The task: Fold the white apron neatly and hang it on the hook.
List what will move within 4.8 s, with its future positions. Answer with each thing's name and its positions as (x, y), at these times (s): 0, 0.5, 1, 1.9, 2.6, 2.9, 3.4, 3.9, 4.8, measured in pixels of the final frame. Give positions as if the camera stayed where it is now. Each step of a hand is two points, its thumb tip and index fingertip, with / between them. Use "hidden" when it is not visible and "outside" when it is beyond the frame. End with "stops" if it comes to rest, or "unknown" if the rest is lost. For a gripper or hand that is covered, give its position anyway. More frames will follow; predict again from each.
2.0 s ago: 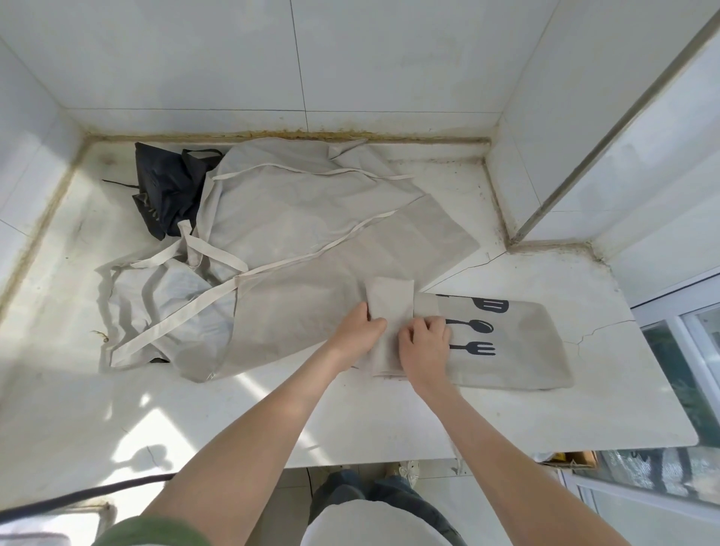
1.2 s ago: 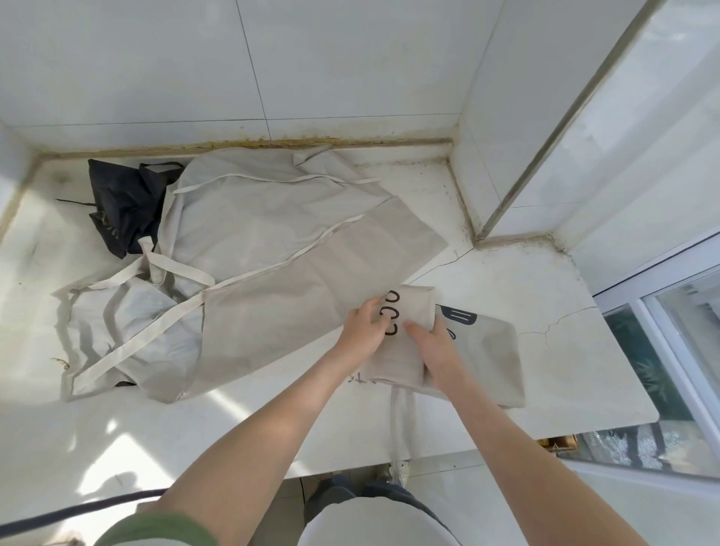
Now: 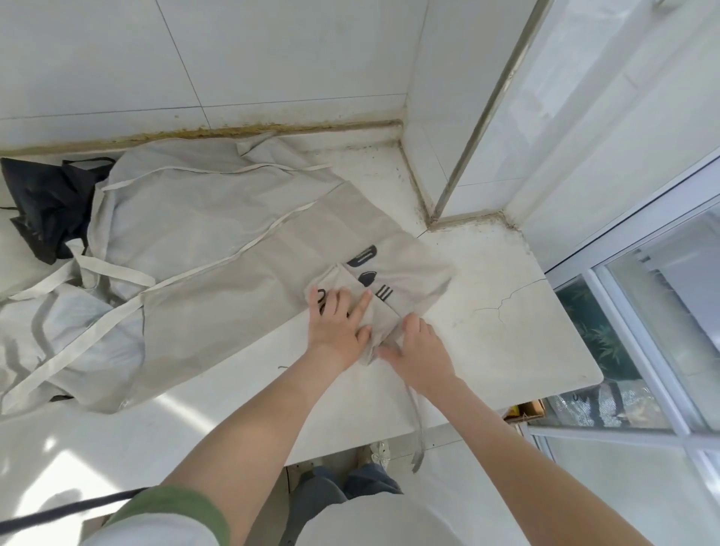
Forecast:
white apron with black utensil print: (374, 297) (370, 295) (370, 308) (367, 310) (376, 324) (374, 333) stops
left hand: (368, 320)/(365, 284) (361, 329)/(370, 296) (390, 356)/(377, 302) (371, 337)/(370, 336) (369, 337)/(365, 289) (359, 357)/(369, 306) (358, 338)/(368, 302) (319, 317)/(312, 324) (359, 326)/(353, 330)
right hand: (378, 349)/(405, 334) (378, 350)/(386, 362) (378, 323)/(382, 298) (424, 309)/(433, 321) (430, 334)/(423, 297) (376, 332)/(380, 307) (404, 321)/(419, 306) (366, 319)/(366, 302) (377, 324)/(395, 318)

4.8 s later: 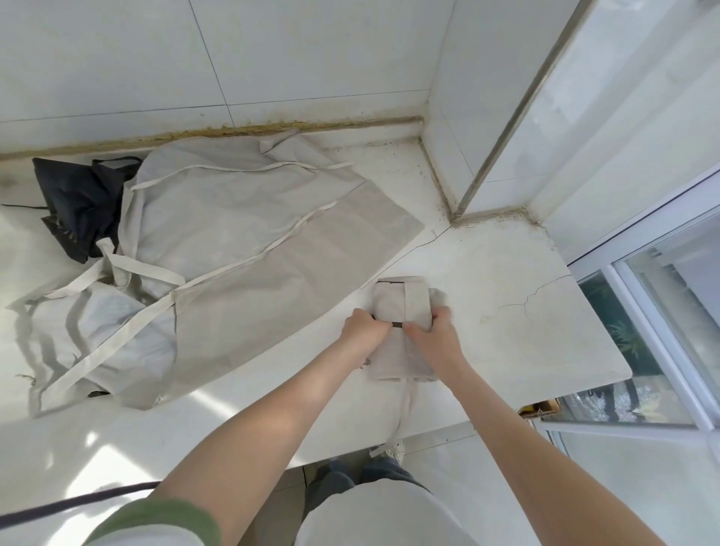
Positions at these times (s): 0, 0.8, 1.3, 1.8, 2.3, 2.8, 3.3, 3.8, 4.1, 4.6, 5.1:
white apron with black utensil print: (405, 330) (406, 300) (363, 278) (328, 249) (361, 219) (319, 270) (326, 247) (326, 231) (329, 244) (329, 240) (328, 256)
left hand: (388, 323)/(381, 327) (403, 288)/(406, 296) (341, 244)/(363, 259) (302, 218)/(322, 228) (274, 197)/(316, 270) (307, 225)/(329, 241) (309, 224)/(336, 217) (286, 200)/(326, 197) (345, 216)/(335, 209) (311, 211)/(319, 205) (328, 239)/(326, 229)
right hand: (406, 321)/(422, 315) (409, 285)/(401, 285) (357, 289)/(348, 263) (328, 257)/(328, 223) (355, 209)/(348, 207) (309, 322)/(288, 245) (332, 231)/(310, 239) (340, 194)/(343, 211) (342, 204)/(352, 222) (313, 262)/(299, 204) (301, 277)/(292, 230)

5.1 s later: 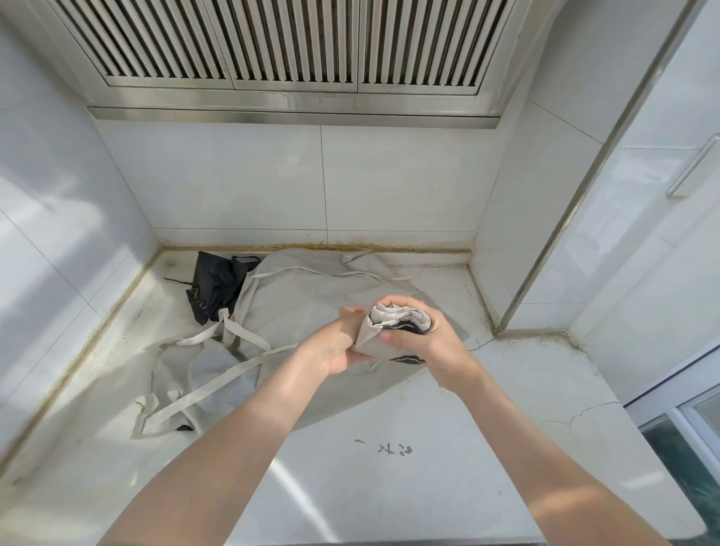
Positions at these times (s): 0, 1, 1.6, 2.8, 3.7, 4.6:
white apron with black utensil print: (393, 332) (403, 319) (400, 304) (404, 313) (377, 370) (384, 362)
left hand: (394, 321)/(390, 317) (401, 300)/(393, 296) (384, 281)/(374, 287) (394, 282)/(396, 261) (397, 332)/(387, 334) (400, 322)/(404, 328)
right hand: (377, 337)/(374, 308) (388, 305)/(399, 292) (421, 276)/(424, 282) (412, 295)/(419, 289) (407, 318)/(410, 323) (401, 340)/(397, 336)

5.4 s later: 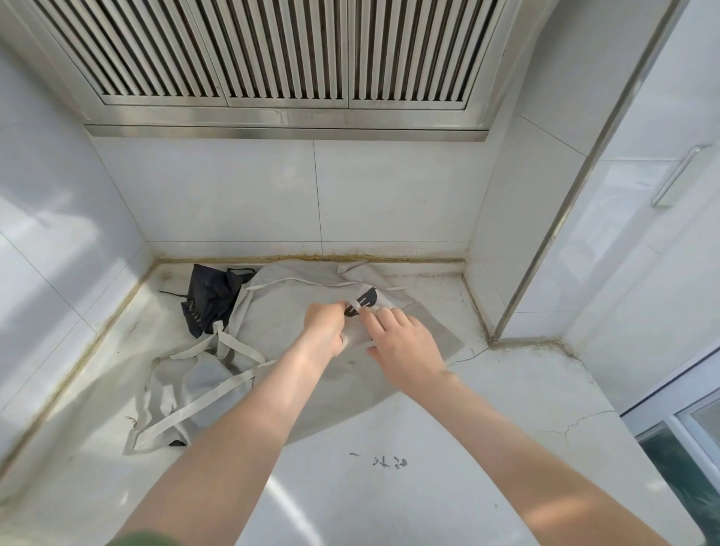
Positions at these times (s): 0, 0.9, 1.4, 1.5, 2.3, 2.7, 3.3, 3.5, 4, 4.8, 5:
white apron with black utensil print: (366, 315) (377, 362) (366, 429) (369, 431) (367, 428) (368, 431) (366, 432) (368, 430) stops
left hand: (347, 307)/(351, 312) (343, 348)/(330, 372) (369, 394)/(379, 410) (371, 406)/(380, 411) (385, 400)/(384, 431) (376, 406)/(376, 414) (366, 416)/(376, 418) (374, 414)/(382, 422) (375, 412)/(381, 421) (343, 392)/(342, 417) (342, 390)/(341, 414)
right hand: (377, 367)/(372, 321) (384, 357)/(404, 369) (359, 415)/(364, 421) (365, 419)/(369, 425) (392, 393)/(381, 396) (380, 430)/(375, 430) (366, 418)/(386, 430) (375, 418)/(379, 432) (381, 418)/(373, 413) (427, 401)/(421, 407) (384, 424)/(392, 413)

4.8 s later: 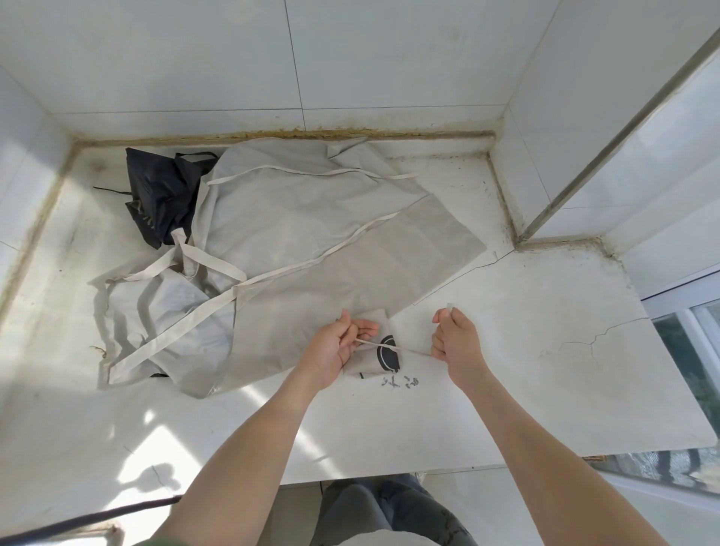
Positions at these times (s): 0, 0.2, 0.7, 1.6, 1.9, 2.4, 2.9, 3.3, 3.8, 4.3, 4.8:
white apron with black utensil print: (372, 347) (373, 346) (376, 348) (385, 351) (385, 354) (390, 353) (392, 353) (385, 351) stops
left hand: (344, 310)/(346, 344) (343, 307)/(345, 339) (355, 305)/(379, 335) (375, 328)/(410, 306) (390, 322)/(375, 328) (390, 323)/(389, 335) (400, 331)/(391, 346) (389, 324)/(395, 338) (392, 339)/(404, 349) (389, 319)/(393, 342) (391, 321)/(391, 336)
right hand: (443, 316)/(436, 325) (393, 343)/(402, 330) (410, 337)/(412, 348) (392, 339)/(389, 348) (394, 339)/(395, 350) (407, 327)/(404, 337) (400, 330)/(388, 326) (423, 347)/(423, 360) (404, 337)/(387, 333) (401, 341)/(403, 336) (402, 339)/(393, 343)

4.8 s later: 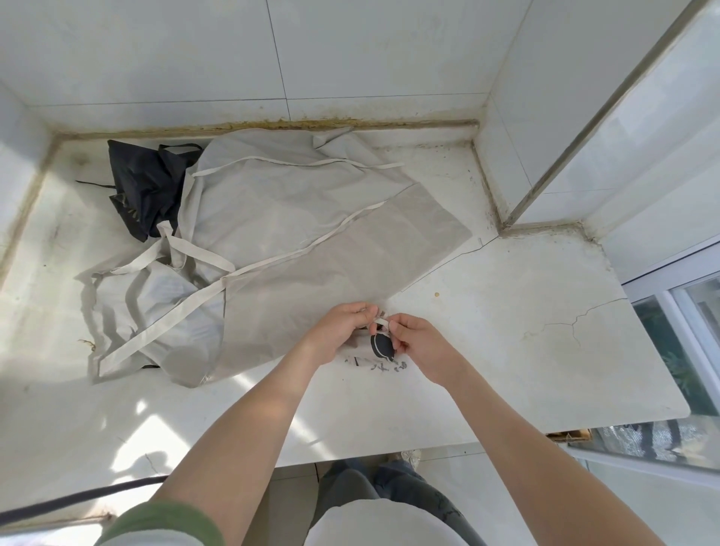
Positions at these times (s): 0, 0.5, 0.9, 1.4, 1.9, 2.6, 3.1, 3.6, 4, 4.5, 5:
white apron with black utensil print: (374, 341) (377, 340) (378, 329) (382, 339) (382, 337) (379, 336) (371, 330) (389, 283) (447, 269) outside outside
left hand: (378, 307)/(378, 322) (387, 323)/(389, 317) (391, 323)/(388, 326) (390, 314)/(391, 313) (382, 321)/(389, 314) (378, 322)/(378, 323) (344, 313)/(344, 321) (373, 242)/(409, 275) (463, 258)/(449, 259) (663, 244)/(662, 246) unknown
right hand: (389, 324)/(380, 329) (398, 325)/(391, 335) (405, 319)/(400, 330) (408, 324)/(405, 337) (395, 316)/(413, 333) (394, 326)/(401, 328) (397, 314)/(397, 317) (401, 281)/(403, 286) (465, 255)/(473, 268) outside outside

